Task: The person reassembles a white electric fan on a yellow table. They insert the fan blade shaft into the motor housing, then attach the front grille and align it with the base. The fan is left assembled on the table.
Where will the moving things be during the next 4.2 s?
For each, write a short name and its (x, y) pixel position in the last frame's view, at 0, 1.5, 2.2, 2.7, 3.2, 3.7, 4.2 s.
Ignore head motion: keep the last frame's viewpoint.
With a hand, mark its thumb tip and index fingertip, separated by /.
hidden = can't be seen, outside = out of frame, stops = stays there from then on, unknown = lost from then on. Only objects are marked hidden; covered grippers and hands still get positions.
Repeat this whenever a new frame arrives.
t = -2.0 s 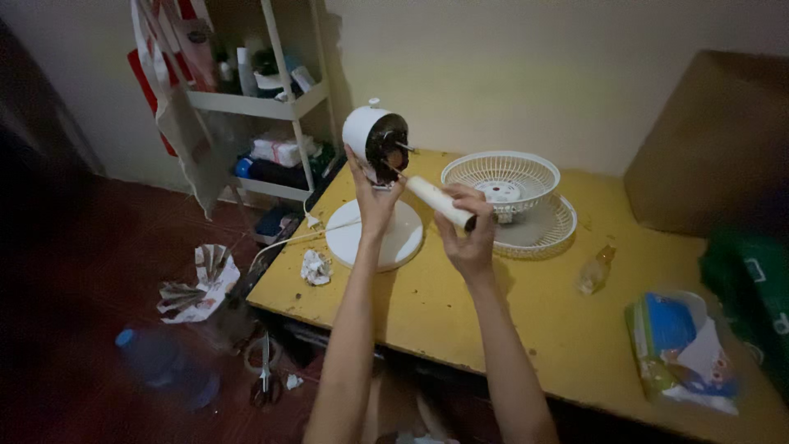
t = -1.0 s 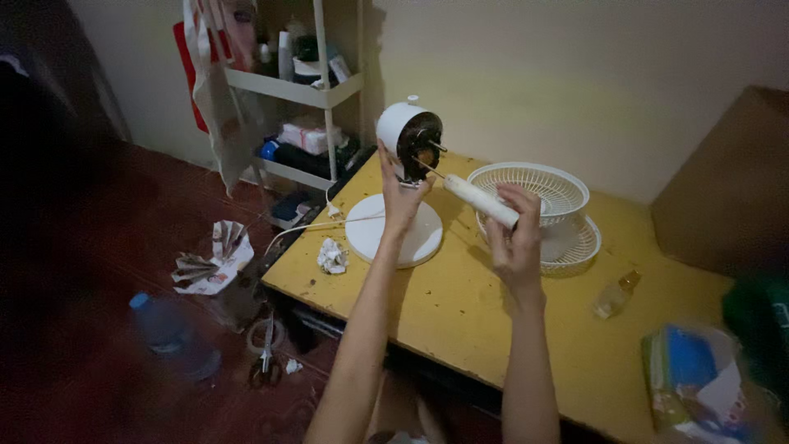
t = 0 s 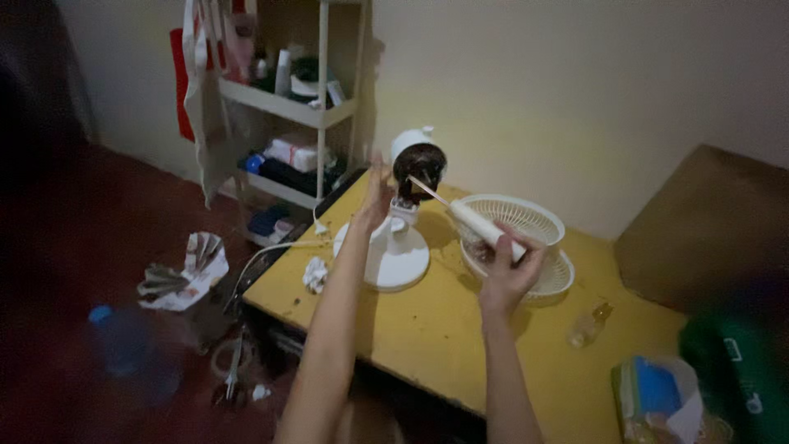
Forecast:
left hand: (374, 159)/(403, 161) (388, 160)/(429, 172) (386, 160)/(425, 175) (389, 160)/(425, 171) (386, 162)/(418, 168) (387, 163)/(388, 161) (387, 165)/(411, 168)
right hand: (502, 236)/(513, 236) (472, 233)/(489, 231) (499, 224)/(509, 211) (480, 238)/(501, 211) (492, 222)/(499, 210) (505, 223)/(503, 218) (480, 223)/(498, 232)

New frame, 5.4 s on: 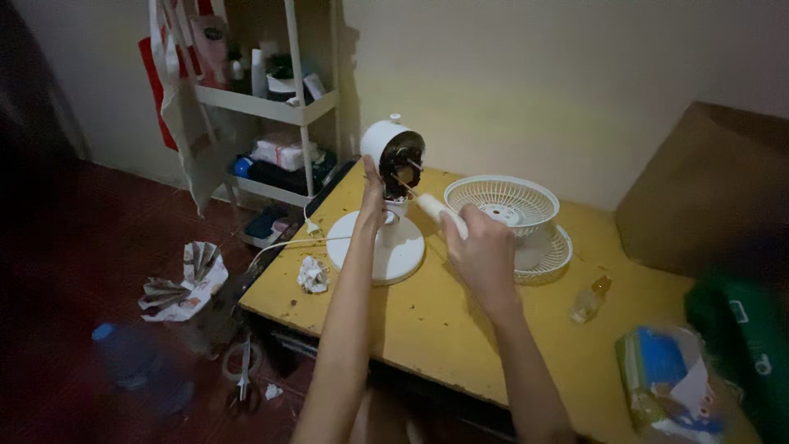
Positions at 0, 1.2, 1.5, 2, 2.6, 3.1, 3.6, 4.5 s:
white electric fan body: (393, 164) (391, 161) (395, 168) (390, 173) (424, 146) (413, 169) (423, 166) (410, 164)
white-handled screwdriver: (435, 208) (484, 277) (478, 293) (465, 278) (404, 246) (404, 246) (404, 246) (391, 227)
left hand: (365, 158)/(396, 159) (367, 170)/(373, 163) (408, 219)/(383, 201) (396, 233)/(382, 211) (411, 212)/(407, 179) (401, 223)/(392, 196) (408, 231)/(400, 196) (401, 235)/(396, 215)
right hand: (446, 216)/(461, 220) (472, 281)/(477, 269) (463, 286)/(475, 270) (447, 277)/(466, 256) (457, 231)/(469, 236) (446, 179)/(453, 175) (456, 200)/(457, 200) (458, 225)/(468, 239)

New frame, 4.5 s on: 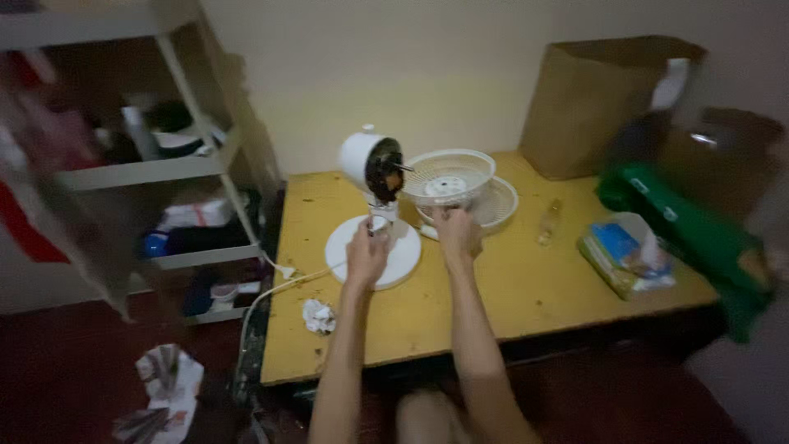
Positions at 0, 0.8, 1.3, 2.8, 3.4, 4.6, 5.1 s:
white-handled screwdriver: (430, 231) (464, 219) (437, 199) (440, 201) (427, 198) stops
left hand: (392, 239)/(377, 223) (374, 190)/(378, 182) (375, 188)/(373, 179) (379, 189)/(370, 181) stops
right hand: (437, 211)/(447, 219) (496, 233)/(489, 212) (474, 211)/(467, 190) (472, 214)/(466, 192) (457, 217)/(464, 190) (455, 215)/(462, 202) (461, 203)/(464, 196)

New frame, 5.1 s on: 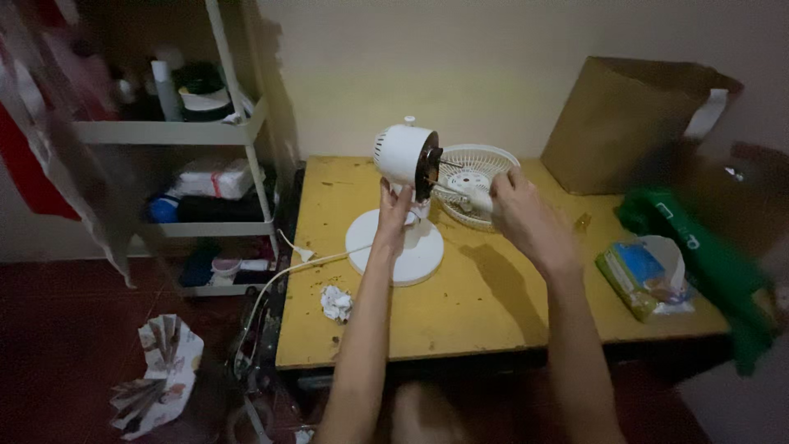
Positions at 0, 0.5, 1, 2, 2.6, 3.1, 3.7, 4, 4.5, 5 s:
white electric fan body: (407, 164) (406, 163) (406, 162) (411, 162) (424, 165) (429, 164) (417, 166) (416, 166) (422, 162) (428, 163)
white-handled screwdriver: (480, 200) (484, 203) (488, 188) (473, 250) (490, 265) stops
left hand: (409, 185)/(390, 169) (411, 186)/(391, 168) (411, 186)/(385, 175) (429, 197)/(404, 180) (394, 184)/(410, 185) (408, 189)/(408, 176) (404, 190)/(403, 176) (407, 191)/(398, 175) (410, 187)/(405, 178) (408, 184)/(406, 177)
right hand: (499, 203)/(502, 196) (488, 203)/(495, 210) (495, 195)/(492, 175) (466, 256)/(479, 257) (506, 208)/(510, 188) (458, 201)/(463, 182) (464, 233)/(457, 225) (447, 296)/(446, 290) (450, 197)/(448, 190) (437, 204)/(437, 194)

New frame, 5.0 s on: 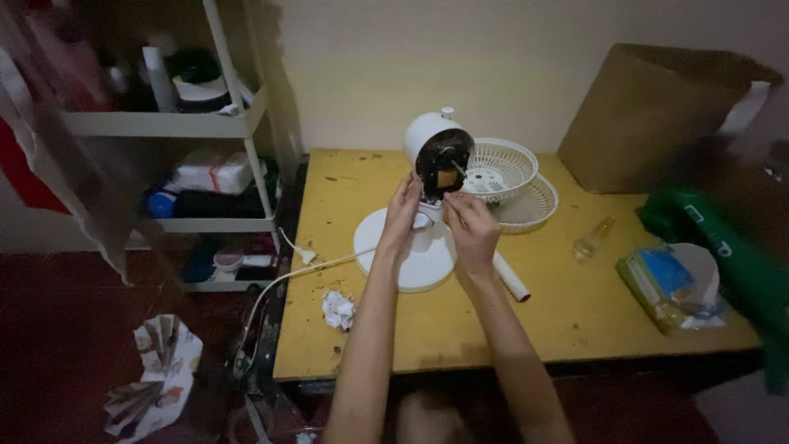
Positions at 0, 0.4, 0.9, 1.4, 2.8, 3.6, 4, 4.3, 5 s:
left hand: (416, 183)/(414, 175) (416, 185)/(415, 175) (417, 181)/(421, 168) (417, 181)/(420, 171) (431, 201)/(412, 176) stops

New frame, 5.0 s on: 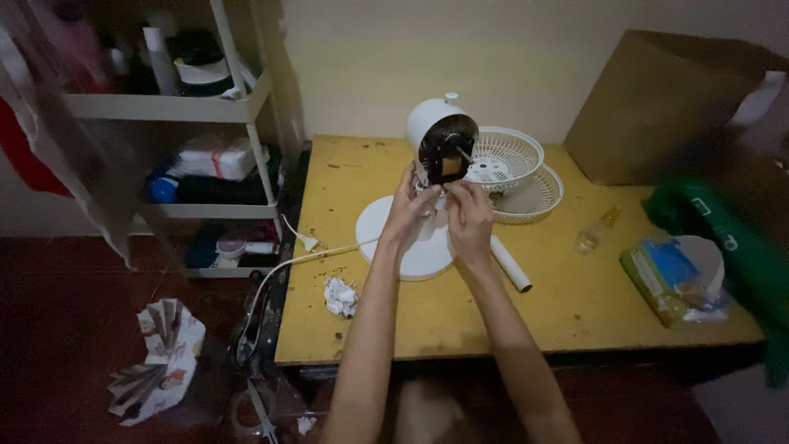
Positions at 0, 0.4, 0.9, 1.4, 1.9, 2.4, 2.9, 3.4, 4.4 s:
left hand: (438, 188)/(420, 158) (438, 187)/(421, 156) (438, 186)/(421, 156) (434, 187)/(416, 158) (436, 187)/(424, 155) (431, 186)/(418, 164) (438, 185)/(419, 160) (420, 180)/(425, 160) (426, 176)/(427, 167)

